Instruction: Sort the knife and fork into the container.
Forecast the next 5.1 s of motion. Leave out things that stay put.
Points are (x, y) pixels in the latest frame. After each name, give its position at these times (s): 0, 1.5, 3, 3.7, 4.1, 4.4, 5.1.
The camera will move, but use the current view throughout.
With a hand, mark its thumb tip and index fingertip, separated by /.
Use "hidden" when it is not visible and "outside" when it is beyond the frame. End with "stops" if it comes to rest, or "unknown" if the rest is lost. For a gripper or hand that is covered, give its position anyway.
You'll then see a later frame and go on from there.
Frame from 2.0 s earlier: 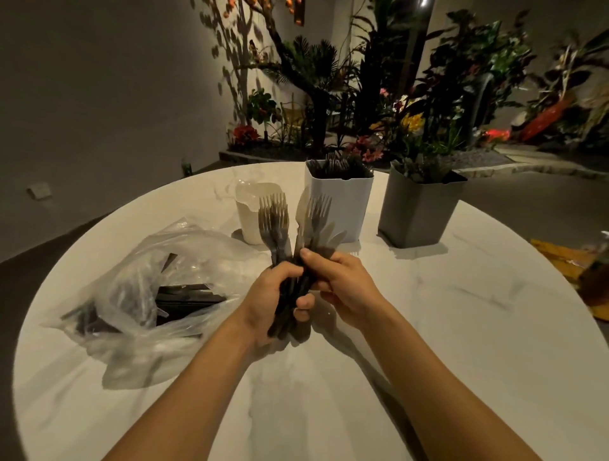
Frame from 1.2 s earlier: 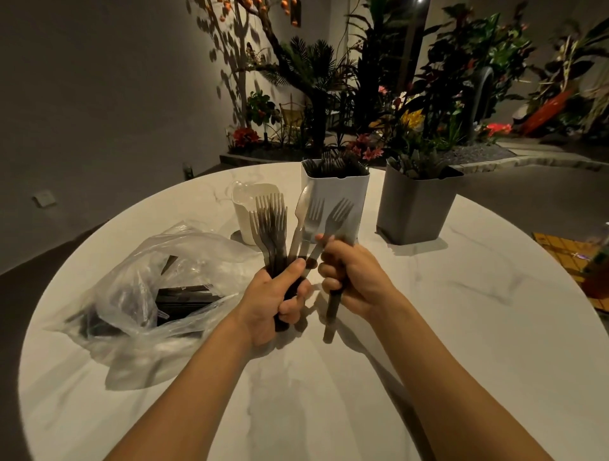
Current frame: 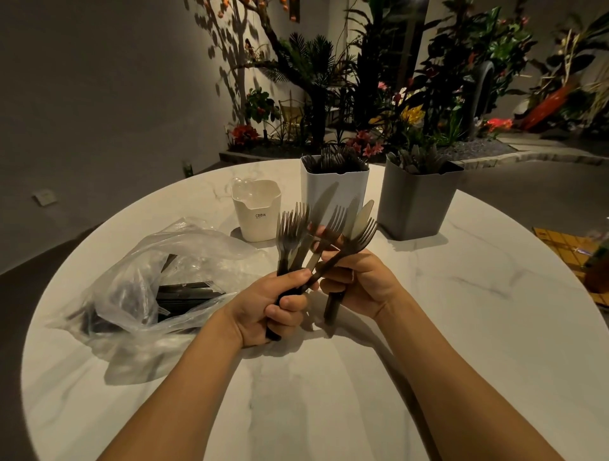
bunch of black plastic forks: (288, 266) (273, 253) (387, 180) (369, 215) (349, 245) (350, 214) (345, 122)
few dark plastic knives: (346, 257) (361, 239) (451, 148) hidden hidden hidden hidden
left hand: (308, 274)/(316, 290) (291, 253)/(306, 259) (403, 180)/(412, 194) (385, 228)/(391, 241) unknown
right hand: (321, 259)/(316, 252) (340, 226)/(332, 236) (425, 153)/(441, 166) (361, 214)/(360, 208) (325, 247)/(331, 236) (333, 218)/(343, 216) (332, 124)/(339, 135)

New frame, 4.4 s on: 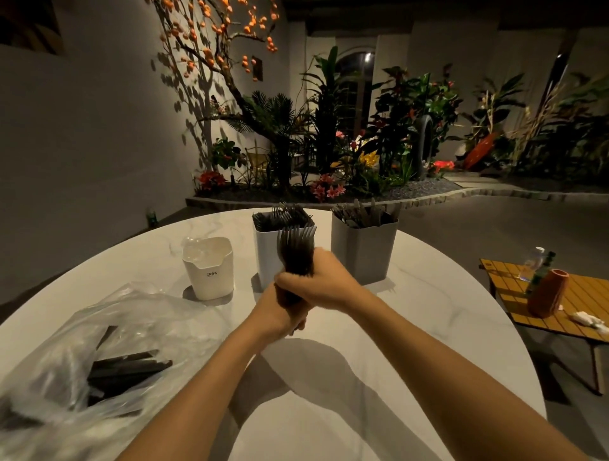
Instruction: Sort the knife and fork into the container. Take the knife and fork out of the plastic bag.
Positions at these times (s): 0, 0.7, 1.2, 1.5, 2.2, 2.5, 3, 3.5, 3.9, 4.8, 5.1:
bunch of black plastic forks: (295, 271) (288, 185) (275, 204) (283, 211) hidden hidden hidden hidden hidden hidden hidden
thick bunch of black plastic forks: (122, 375) (122, 375) (122, 375) (122, 375) (122, 375) (122, 375) (122, 375) (102, 372) (103, 370) (104, 362) (115, 358)
left hand: (309, 284)/(311, 290) (272, 236)/(264, 221) (265, 195)/(251, 164) (270, 206)/(278, 212) (190, 319)/(194, 332) (99, 357)/(133, 350) (86, 400)/(95, 352) (75, 398)/(86, 360) (84, 393)/(85, 360) (62, 406)/(91, 358) (90, 387)/(97, 361)
right hand: (278, 277)/(288, 273) (276, 187)/(284, 196) (255, 213)/(278, 221) (268, 217)/(288, 196) (196, 295)/(195, 294) (144, 352)/(137, 352) (85, 408)/(123, 333) (76, 410)/(96, 338) (90, 398)/(113, 352) (119, 376)/(115, 345) (113, 370)/(116, 348)

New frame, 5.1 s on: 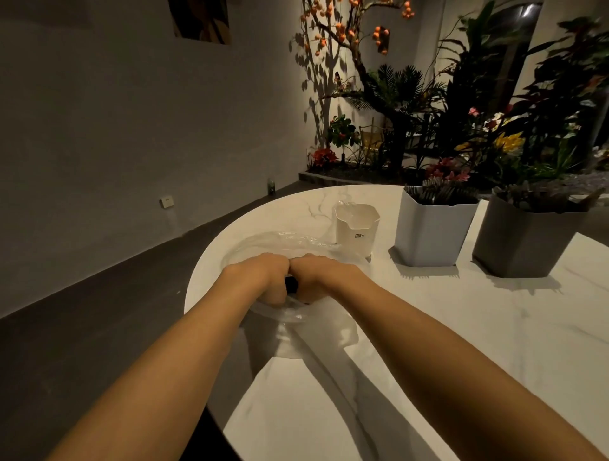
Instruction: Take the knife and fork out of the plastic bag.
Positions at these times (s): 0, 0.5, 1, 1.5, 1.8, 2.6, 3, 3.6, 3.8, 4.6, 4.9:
clear plastic bag: (290, 302) (299, 304) (313, 284) (315, 294) (322, 305) (346, 310) (350, 297) (323, 298) (321, 296) stops
thick bunch of black plastic forks: (291, 284) (282, 287) (292, 292) (305, 297) (312, 297) (349, 280) (371, 271) (359, 266) (350, 268) (393, 278) (405, 289)
left hand: (277, 299)/(280, 283) (321, 245)/(322, 249) (342, 227)/(348, 246) (334, 235)/(345, 257) (330, 241)/(339, 263) (331, 271)/(339, 272) (360, 286)/(357, 276) (398, 327)/(385, 293) (387, 334)/(377, 301) (384, 322)/(382, 291) (381, 327)/(372, 297)
right hand: (291, 292)/(289, 277) (289, 256)/(281, 263) (305, 305)/(332, 281) (316, 279)/(313, 270) (327, 289)/(316, 277) (371, 276)/(357, 270) (371, 274)/(370, 278) (372, 279)/(362, 271) (362, 281)/(353, 270) (392, 305)/(387, 286) (406, 306)/(403, 289)

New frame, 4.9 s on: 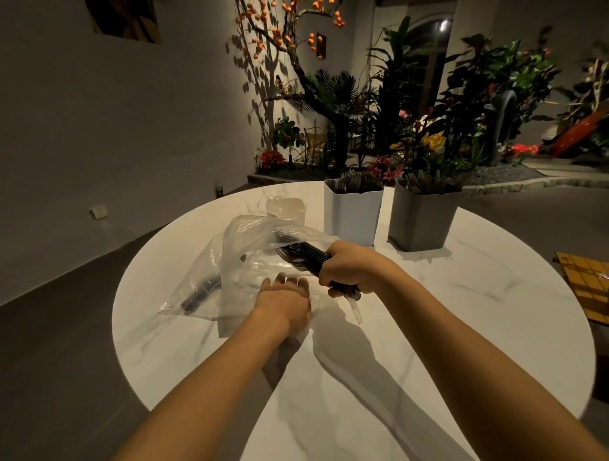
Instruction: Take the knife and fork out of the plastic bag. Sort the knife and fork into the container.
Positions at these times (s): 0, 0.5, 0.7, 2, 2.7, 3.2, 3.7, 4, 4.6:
clear plastic bag: (243, 276) (233, 267) (235, 268) (242, 268) stops
thick bunch of black plastic forks: (319, 265) (341, 270) (347, 276) (392, 273) (332, 257) (306, 269) (303, 272) (302, 272) (317, 270)
clear plastic spoons: (355, 309) (397, 319) (398, 326) (445, 328) (382, 324) (345, 322) (354, 326) (342, 282) (374, 238)
left hand: (306, 303)/(300, 279) (286, 297)/(288, 267) (293, 292)/(296, 266) (347, 301)/(343, 296) (359, 245)/(351, 255) (323, 262)/(335, 262) (326, 261)/(333, 259) (323, 264)/(328, 263) (338, 257)/(332, 265)
right hand: (321, 279)/(320, 266) (352, 290)/(348, 278) (357, 297)/(352, 286) (397, 299)/(390, 288) (332, 284)/(325, 263) (309, 287)/(310, 265) (334, 265)/(324, 261) (341, 263)/(334, 258) (376, 236)/(371, 236)

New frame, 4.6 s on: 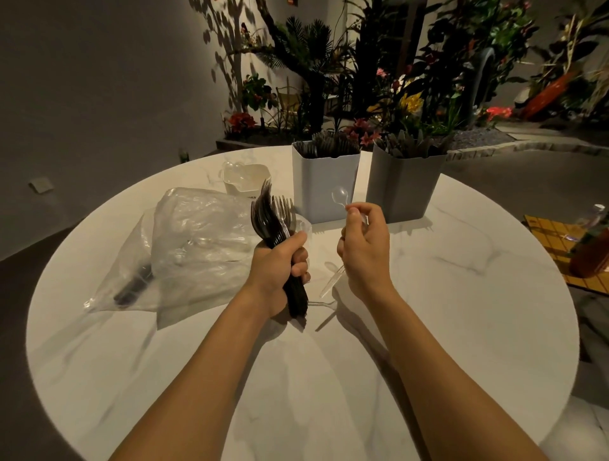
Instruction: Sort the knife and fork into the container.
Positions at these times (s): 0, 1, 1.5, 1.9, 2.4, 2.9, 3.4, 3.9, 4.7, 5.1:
thick bunch of black plastic forks: (284, 252) (303, 273) (295, 265) (305, 274) (289, 262) (271, 249) (271, 249) (271, 250) (274, 254) (272, 257)
clear plastic spoons: (350, 211) (360, 207) (340, 215) (342, 213) (317, 221) (299, 240) (319, 238) (306, 248) (313, 255) (325, 244)
left hand: (309, 235)/(300, 246) (334, 251)/(326, 264) (318, 247)/(312, 254) (325, 251)/(329, 260) (307, 238)/(306, 244) (292, 229)/(293, 230) (289, 230)/(289, 233) (290, 229)/(292, 232) (296, 239)/(298, 246) (292, 245)/(291, 255)
right hand: (351, 209)/(346, 209) (357, 205)/(354, 202) (340, 214)/(337, 213) (338, 217)/(341, 209) (327, 221)/(317, 222) (296, 244)/(294, 258) (324, 230)/(312, 242) (293, 259)/(297, 273) (310, 265)/(312, 277) (324, 246)/(318, 266)

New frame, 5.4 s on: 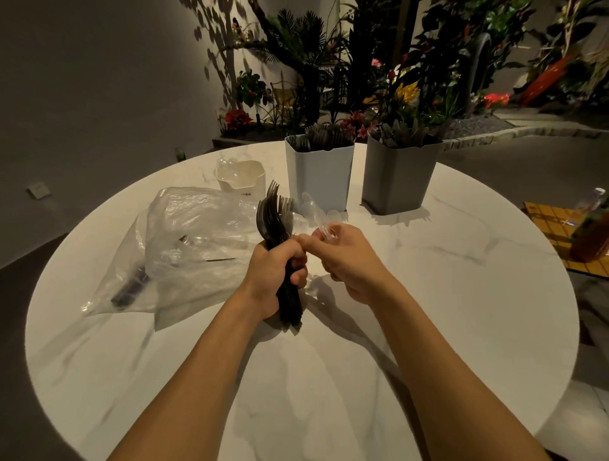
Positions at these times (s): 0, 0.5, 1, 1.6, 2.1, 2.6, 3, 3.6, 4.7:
thick bunch of black plastic forks: (283, 257) (288, 259) (282, 247) (236, 219) (218, 220) (218, 222) (217, 221) (228, 220) (294, 238)
clear plastic spoons: (322, 226) (326, 226) (348, 212) (289, 130) (257, 136) (229, 167) (226, 166) hidden hidden
left hand: (304, 252)/(301, 258) (309, 256)/(318, 253) (307, 234)/(304, 246) (256, 204)/(252, 210) (238, 207)/(234, 213) (237, 208)/(231, 215) (237, 209)/(232, 216) (249, 209)/(248, 220) (307, 250)/(311, 245)
right hand: (299, 233)/(309, 250) (305, 235)/(302, 241) (329, 211)/(313, 221) (267, 133)/(261, 163) (244, 146)/(251, 157) (227, 160)/(247, 169) (226, 159)/(234, 134) (252, 135)/(244, 136) (267, 238)/(268, 223)

